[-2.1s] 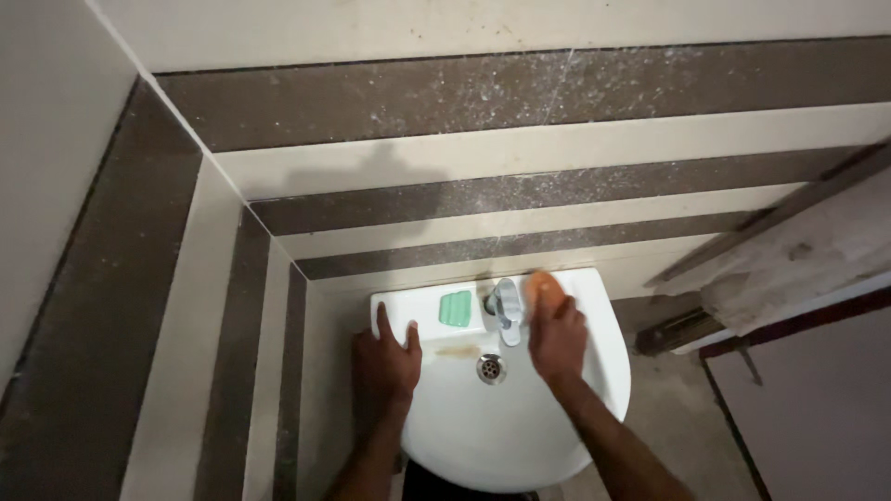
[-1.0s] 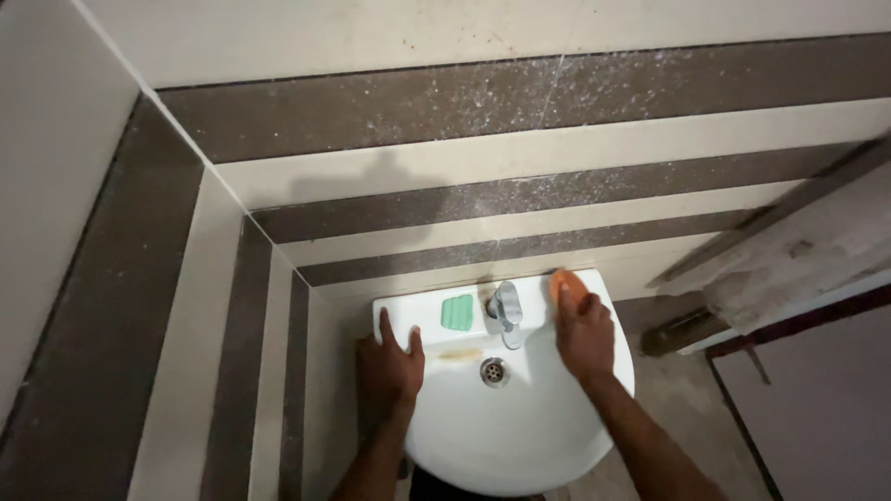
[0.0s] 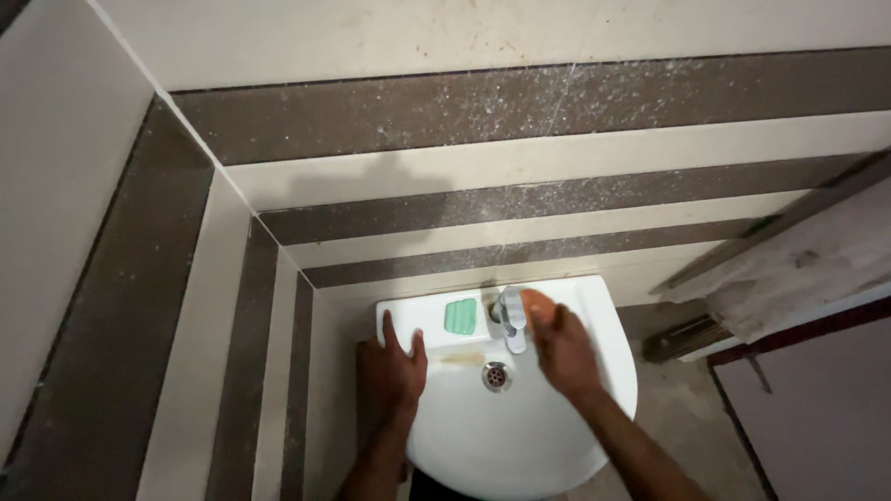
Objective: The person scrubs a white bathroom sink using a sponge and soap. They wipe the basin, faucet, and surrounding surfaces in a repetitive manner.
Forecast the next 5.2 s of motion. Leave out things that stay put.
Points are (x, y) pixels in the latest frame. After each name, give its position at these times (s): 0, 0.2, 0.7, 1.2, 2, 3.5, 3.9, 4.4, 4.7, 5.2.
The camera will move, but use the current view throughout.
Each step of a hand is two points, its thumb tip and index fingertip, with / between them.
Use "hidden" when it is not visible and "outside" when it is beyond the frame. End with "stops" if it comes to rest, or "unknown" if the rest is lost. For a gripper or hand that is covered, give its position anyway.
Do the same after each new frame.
orange scrub brush: (540, 309) (566, 292) (542, 302) (588, 311) (597, 287) (600, 316) (602, 347) (608, 326) (602, 376) (615, 400)
right hand: (536, 321)/(530, 296) (552, 308)/(559, 285) (546, 329)/(539, 295) (581, 340)/(578, 310) (589, 311)/(588, 281) (597, 341)/(595, 311) (599, 376)/(596, 348) (603, 351)/(604, 326) (599, 405)/(595, 378) (608, 429)/(610, 396)

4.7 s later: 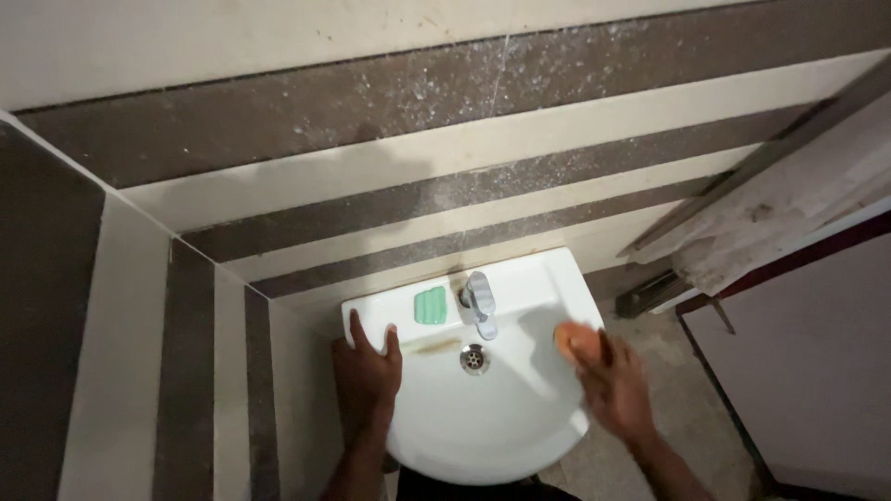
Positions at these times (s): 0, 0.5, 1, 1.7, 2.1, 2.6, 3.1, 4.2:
orange scrub brush: (581, 344) (595, 366) (605, 332) (574, 385) (569, 380) (561, 380) (497, 405) (515, 337)
left hand: (394, 329)/(351, 313) (392, 327)/(351, 311) (388, 339)/(345, 319) (402, 355)/(357, 334) (400, 353)/(355, 332) (400, 355)/(354, 335) (403, 354)/(357, 333) (402, 349)/(355, 328)
right hand: (580, 373)/(574, 347) (591, 395)/(590, 362) (597, 360)/(600, 327) (569, 416)/(566, 381) (563, 415)/(558, 381) (560, 408)/(557, 378) (503, 420)/(506, 399) (511, 355)/(505, 336)

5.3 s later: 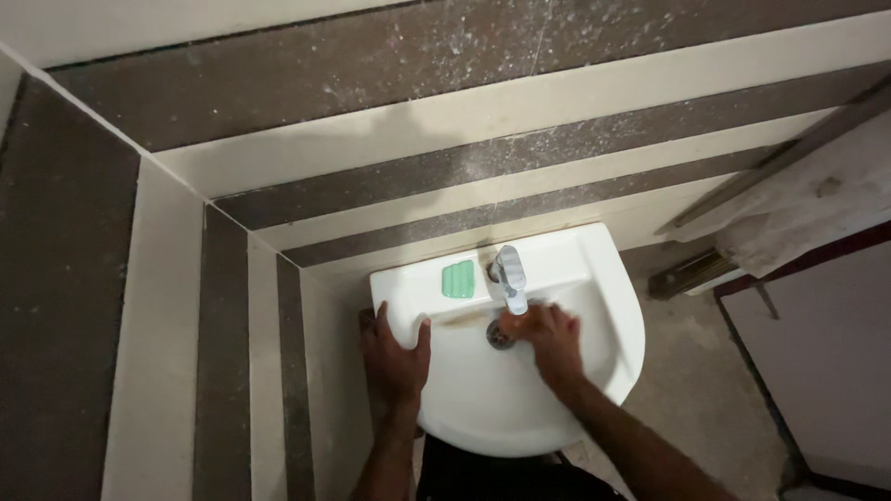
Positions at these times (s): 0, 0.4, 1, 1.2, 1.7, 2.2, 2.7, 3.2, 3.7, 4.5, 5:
orange scrub brush: (519, 326) (531, 323) (546, 319) (531, 323) (509, 327) (512, 328) (514, 329) (497, 330) (492, 339) (502, 342) (501, 343)
right hand: (543, 341)/(520, 324) (546, 345)/(529, 331) (547, 344)/(541, 313) (528, 343)/(531, 311) (499, 343)/(521, 315) (500, 342)/(515, 318) (503, 343)/(512, 315) (486, 347)/(505, 314) (486, 359)/(498, 324) (515, 366)/(503, 341) (519, 364)/(504, 345)

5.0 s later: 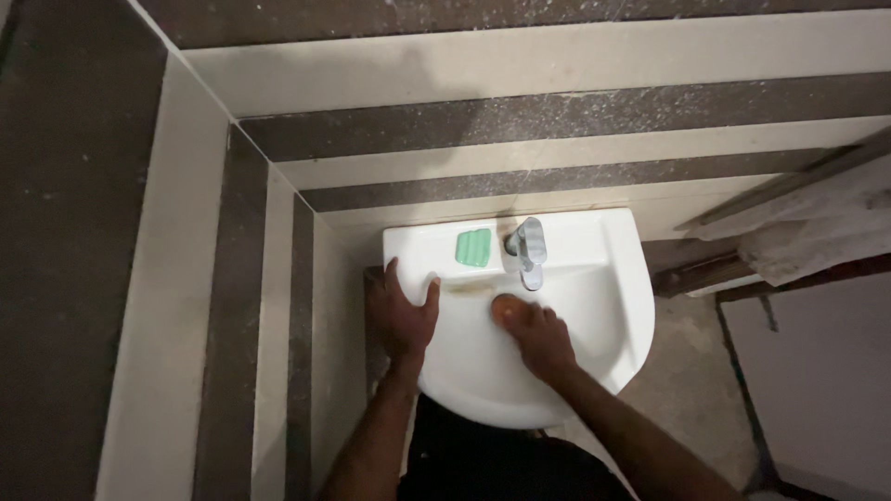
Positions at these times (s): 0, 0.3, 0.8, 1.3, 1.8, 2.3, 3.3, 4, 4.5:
orange scrub brush: (511, 312) (524, 330) (530, 357) (526, 374) (521, 361) (515, 304) (519, 300) (490, 313) (524, 330)
right hand: (526, 335)/(513, 314) (541, 343)/(522, 324) (541, 366)/(530, 347) (537, 376)/(539, 355) (527, 369)/(522, 364) (512, 318)/(525, 300) (510, 319)/(513, 306) (486, 327)/(482, 306) (523, 339)/(521, 326)

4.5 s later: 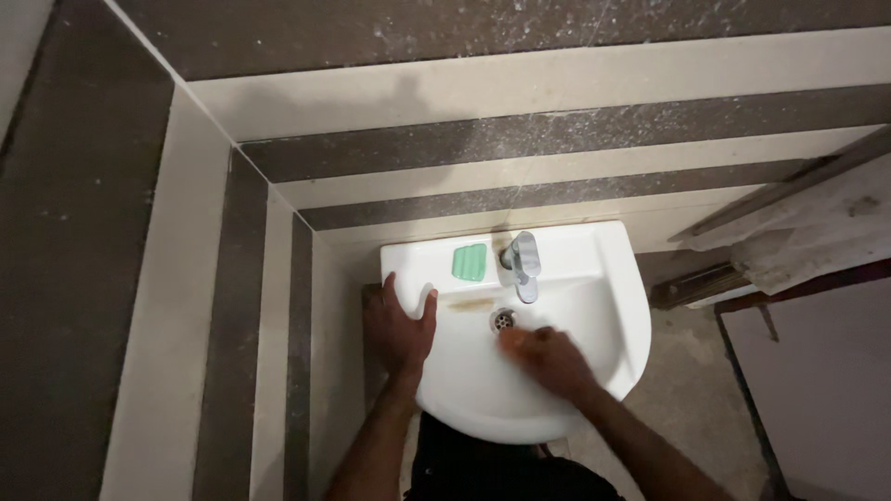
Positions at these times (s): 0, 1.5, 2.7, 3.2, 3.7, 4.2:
orange scrub brush: (519, 345) (520, 344) (526, 378) (522, 361) (511, 330) (515, 332)
right hand: (518, 354)/(517, 341) (521, 356)/(511, 345) (535, 384)/(520, 376) (530, 368)/(516, 362) (523, 344)/(515, 333) (530, 349)/(508, 331)

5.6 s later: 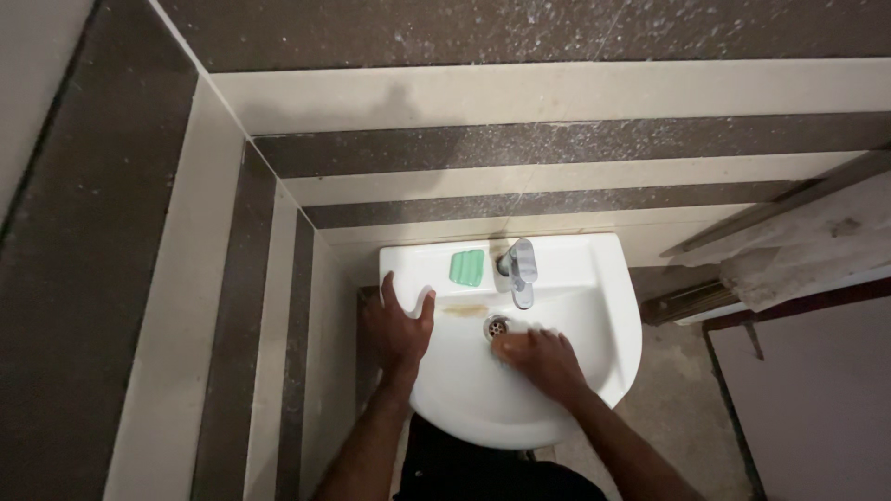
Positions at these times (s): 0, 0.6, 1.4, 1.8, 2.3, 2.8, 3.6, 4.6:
orange scrub brush: (514, 348) (527, 324) (507, 323) (513, 322) (497, 331) (497, 336) (502, 328) (524, 321)
right hand: (509, 361)/(516, 346) (518, 336)/(516, 312) (493, 338)/(495, 318) (506, 336)/(504, 315) (504, 349)/(497, 328) (502, 356)/(490, 336) (508, 347)/(493, 325) (518, 337)/(511, 314)

